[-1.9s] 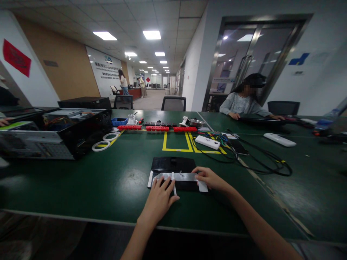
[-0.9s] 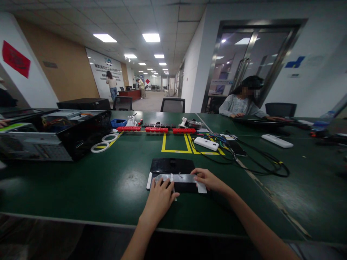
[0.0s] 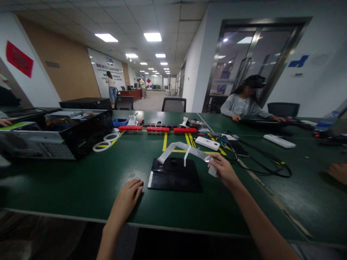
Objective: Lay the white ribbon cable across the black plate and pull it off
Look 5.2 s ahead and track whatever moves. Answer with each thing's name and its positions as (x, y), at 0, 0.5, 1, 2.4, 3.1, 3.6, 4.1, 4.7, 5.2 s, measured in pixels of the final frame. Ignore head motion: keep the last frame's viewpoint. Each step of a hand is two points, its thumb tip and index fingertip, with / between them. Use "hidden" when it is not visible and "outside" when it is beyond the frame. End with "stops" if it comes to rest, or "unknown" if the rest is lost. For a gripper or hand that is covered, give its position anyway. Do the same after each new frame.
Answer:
white ribbon cable: (186, 147) (216, 143) (198, 145) (173, 176) (173, 177) (173, 177) (172, 177) (207, 137) (215, 136)
left hand: (142, 187)/(145, 183) (142, 188)/(145, 183) (141, 188)/(144, 183) (175, 193)/(175, 181) (174, 190)/(175, 182) (174, 192)/(175, 181) (149, 182)/(150, 174) (139, 185)/(140, 179) (139, 187)/(141, 180)
right hand: (209, 160)/(209, 157) (236, 154)/(240, 155) (224, 160)/(222, 157) (192, 177)/(191, 175) (192, 177)/(190, 175) (193, 178)/(191, 175) (193, 177)/(191, 175) (221, 155)/(225, 155) (226, 155)/(231, 158)

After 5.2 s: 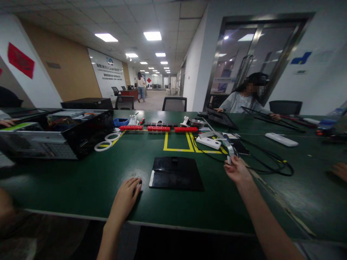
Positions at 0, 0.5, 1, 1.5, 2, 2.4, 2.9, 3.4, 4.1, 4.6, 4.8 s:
white ribbon cable: (216, 135) (198, 143) (175, 176) (175, 176) (175, 176) (175, 176) (175, 176) (175, 176) (213, 138) (214, 141) (206, 138)
right hand: (228, 153)/(233, 156) (221, 160)/(220, 155) (198, 176)/(196, 173) (195, 177)/(194, 174) (195, 177)/(194, 174) (195, 177)/(193, 174) (195, 177)/(194, 174) (195, 176)/(194, 174) (229, 155)/(236, 156) (227, 154)/(234, 154) (221, 155)/(225, 151)

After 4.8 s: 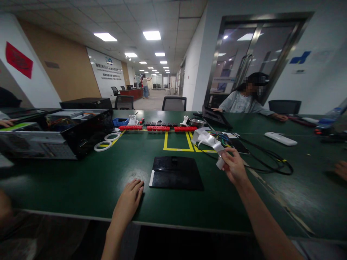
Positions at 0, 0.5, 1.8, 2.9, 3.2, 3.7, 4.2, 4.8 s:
white ribbon cable: (205, 138) (180, 179) (175, 177) (175, 177) (174, 177) (185, 148) (217, 142) (195, 146)
left hand: (143, 188)/(145, 182) (142, 188)/(145, 182) (177, 193)/(176, 180) (179, 195)/(177, 179) (166, 187)/(167, 173) (139, 187)/(140, 179) (139, 189)/(140, 182) (139, 189)/(141, 182)
right hand: (221, 154)/(225, 151) (204, 174)/(202, 171) (194, 177)/(194, 175) (195, 177)/(194, 175) (195, 177)/(194, 175) (206, 160)/(207, 158) (237, 154)/(244, 156) (220, 160)/(220, 156)

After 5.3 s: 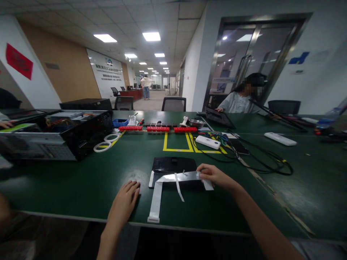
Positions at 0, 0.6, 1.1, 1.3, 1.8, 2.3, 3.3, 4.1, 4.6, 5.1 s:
white ribbon cable: (176, 177) (175, 177) (175, 178) (175, 178) (175, 178) (174, 177) (217, 144) (222, 136) (187, 172) (174, 179)
left hand: (139, 190)/(141, 183) (166, 190)/(169, 179) (177, 195)/(176, 182) (176, 194)/(176, 182) (177, 192)/(176, 182) (156, 185)/(158, 175) unknown
right hand: (198, 176)/(197, 173) (195, 177)/(195, 175) (194, 178)/(195, 175) (194, 178)/(194, 175) (194, 178)/(194, 175) (194, 177)/(195, 175) (239, 160)/(246, 158) (234, 151)/(241, 149) (210, 168)/(209, 165) (194, 177)/(194, 175)

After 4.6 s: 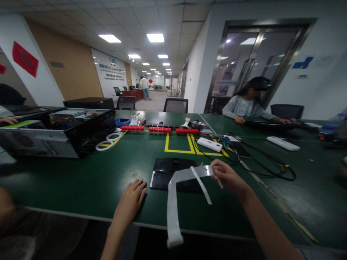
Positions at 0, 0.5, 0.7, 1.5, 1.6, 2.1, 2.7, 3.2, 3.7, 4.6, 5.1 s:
white ribbon cable: (189, 173) (175, 180) (175, 179) (176, 179) (176, 179) (176, 179) (176, 179) (192, 146) (242, 145) (221, 138) (179, 180)
left hand: (145, 190)/(147, 182) (144, 188)/(147, 181) (153, 188)/(156, 180) (179, 194)/(179, 183) (179, 194)/(179, 183) (180, 195)/(179, 183) (165, 187)/(167, 175) (143, 185)/(146, 179) stops
right hand: (213, 170)/(211, 167) (196, 179)/(196, 177) (196, 179)/(196, 177) (196, 180)/(196, 178) (196, 180)/(196, 178) (196, 180)/(196, 178) (197, 180)/(196, 177) (214, 160)/(215, 158) (258, 164)/(268, 164) (234, 155)/(238, 152) (202, 176)/(202, 174)

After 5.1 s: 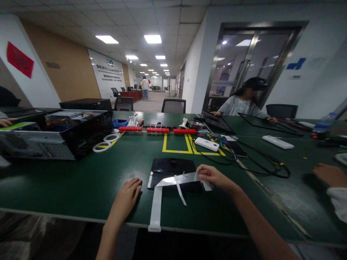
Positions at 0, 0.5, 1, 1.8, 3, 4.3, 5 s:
white ribbon cable: (176, 180) (172, 179) (174, 178) (173, 178) (173, 179) (232, 139) (193, 149)
left hand: (140, 187)/(143, 181) (149, 186)/(152, 179) (177, 195)/(177, 182) (176, 194)/(176, 182) (143, 187)/(145, 182) stops
right hand: (198, 175)/(198, 173) (192, 179)/(192, 177) (194, 179)/(193, 177) (193, 179)/(192, 177) (193, 178)/(193, 176) (239, 153)/(246, 157) (214, 161)/(216, 158)

